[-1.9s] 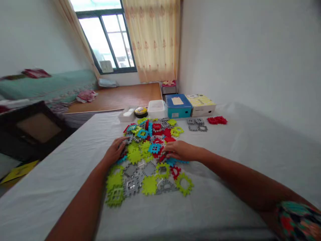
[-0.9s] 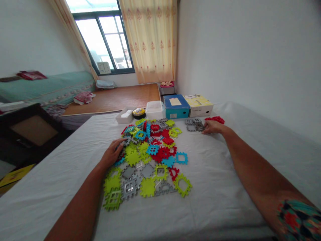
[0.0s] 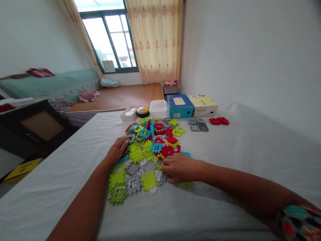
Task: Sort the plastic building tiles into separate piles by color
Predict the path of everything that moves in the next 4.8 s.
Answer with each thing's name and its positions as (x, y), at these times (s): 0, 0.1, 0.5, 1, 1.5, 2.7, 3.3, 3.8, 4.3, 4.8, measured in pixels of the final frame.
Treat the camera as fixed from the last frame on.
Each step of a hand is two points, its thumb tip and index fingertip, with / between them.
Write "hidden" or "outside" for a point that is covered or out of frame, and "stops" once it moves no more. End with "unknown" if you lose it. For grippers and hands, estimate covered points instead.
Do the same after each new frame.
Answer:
grey triangular tile: (164, 178) (169, 165) (186, 127) hidden hidden hidden hidden hidden hidden hidden
grey cut-out tile: hidden hidden hidden hidden hidden (161, 170) (167, 168) (190, 124) (192, 124) (196, 126)
right hand: (168, 180)/(167, 173) (167, 171)/(167, 170) (184, 128)/(183, 128) unknown

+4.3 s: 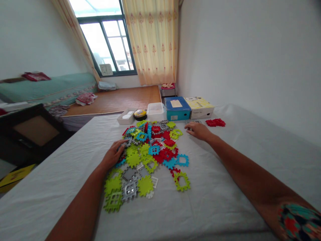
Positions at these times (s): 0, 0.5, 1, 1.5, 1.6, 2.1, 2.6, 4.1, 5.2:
red square tile: hidden (165, 136) (165, 136) (166, 144) (168, 138) (213, 127) stops
lime green frame tile: hidden hidden hidden hidden (171, 149) (171, 149) (171, 149) (232, 119) (247, 132)
right hand: (186, 132)/(184, 131) (168, 152)/(166, 148) (167, 154)/(165, 147) (167, 151)/(164, 140) (170, 143)/(168, 134) (208, 124)/(208, 120) (185, 135)/(184, 133) (231, 123)/(232, 123) (245, 134)/(250, 135)

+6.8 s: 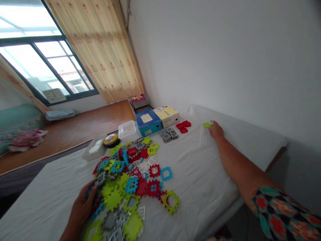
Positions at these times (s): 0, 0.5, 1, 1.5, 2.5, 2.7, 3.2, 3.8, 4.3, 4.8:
lime green cut-out tile: (155, 147) (155, 147) (156, 151) (164, 157) (167, 152) (168, 152) (206, 123) (204, 123) (201, 125) (201, 128)
lime green window tile: (152, 151) (152, 151) (154, 153) (157, 159) stops
right hand: (210, 127)/(210, 121) (207, 125)/(206, 121) (155, 154)/(150, 150) (166, 159)/(162, 152) (168, 156)/(167, 151) (168, 156)/(167, 150) (203, 126)/(206, 122) (203, 126)/(208, 123) (200, 127)/(205, 124) (180, 139)/(179, 135)

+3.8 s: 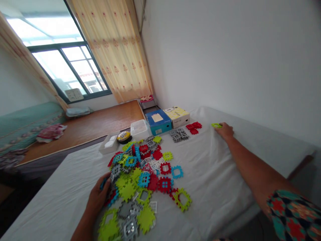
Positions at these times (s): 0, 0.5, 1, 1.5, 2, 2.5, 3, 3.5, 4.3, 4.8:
lime green window tile: (168, 156) (168, 156) (168, 156) (169, 157) (205, 125) (212, 126) (210, 132) (210, 132) hidden hidden
lime green oval-hole tile: (183, 199) (183, 199) (183, 199) (183, 199) (183, 199) (183, 199) (183, 199) (176, 187) (196, 123) (210, 125)
left hand: (111, 179)/(111, 174) (111, 179)/(112, 174) (110, 177)/(110, 168) (109, 176)/(111, 169) (112, 170)/(115, 169) (109, 173)/(112, 170) (111, 174)/(114, 170) stops
right hand: (214, 128)/(219, 125) (211, 129)/(216, 126) (191, 139)/(189, 135) (172, 160)/(169, 152) (203, 127)/(206, 125) (210, 127)/(216, 125) (183, 142)/(182, 140) (185, 195)/(173, 187) (195, 127)/(195, 123) (203, 125)/(203, 123)

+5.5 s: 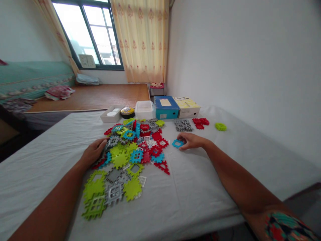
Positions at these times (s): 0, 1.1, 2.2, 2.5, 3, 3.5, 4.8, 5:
blue frame tile: (178, 143) (177, 151) stops
red solid tile: (156, 137) (156, 137) (196, 120) (196, 121) (196, 121) hidden hidden hidden
red frame tile: (162, 143) (162, 143) (162, 143) (162, 143) (160, 141) (205, 117) (204, 125) (202, 125)
right hand: (181, 150)/(178, 142) (169, 145)/(167, 138) (189, 123)/(188, 122) (159, 141)/(155, 136) (162, 148)/(161, 141) (201, 122)/(203, 118) (211, 129)/(210, 124) (206, 124)/(204, 120)

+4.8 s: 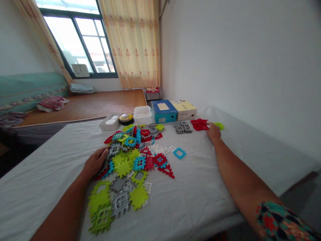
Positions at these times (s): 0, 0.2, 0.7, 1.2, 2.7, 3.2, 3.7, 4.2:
red window tile: (160, 160) (160, 160) (161, 162) (198, 123) (198, 124) hidden hidden hidden
red solid tile: (149, 163) (149, 163) (149, 163) (149, 163) (159, 155) (202, 123) (199, 126) (199, 127)
right hand: (209, 129)/(207, 124) (204, 124)/(202, 121) (163, 172)/(154, 163) (194, 125)/(198, 124) (162, 158)/(158, 152) (200, 126)/(204, 126) (196, 130)/(197, 127) (163, 147)/(159, 143)

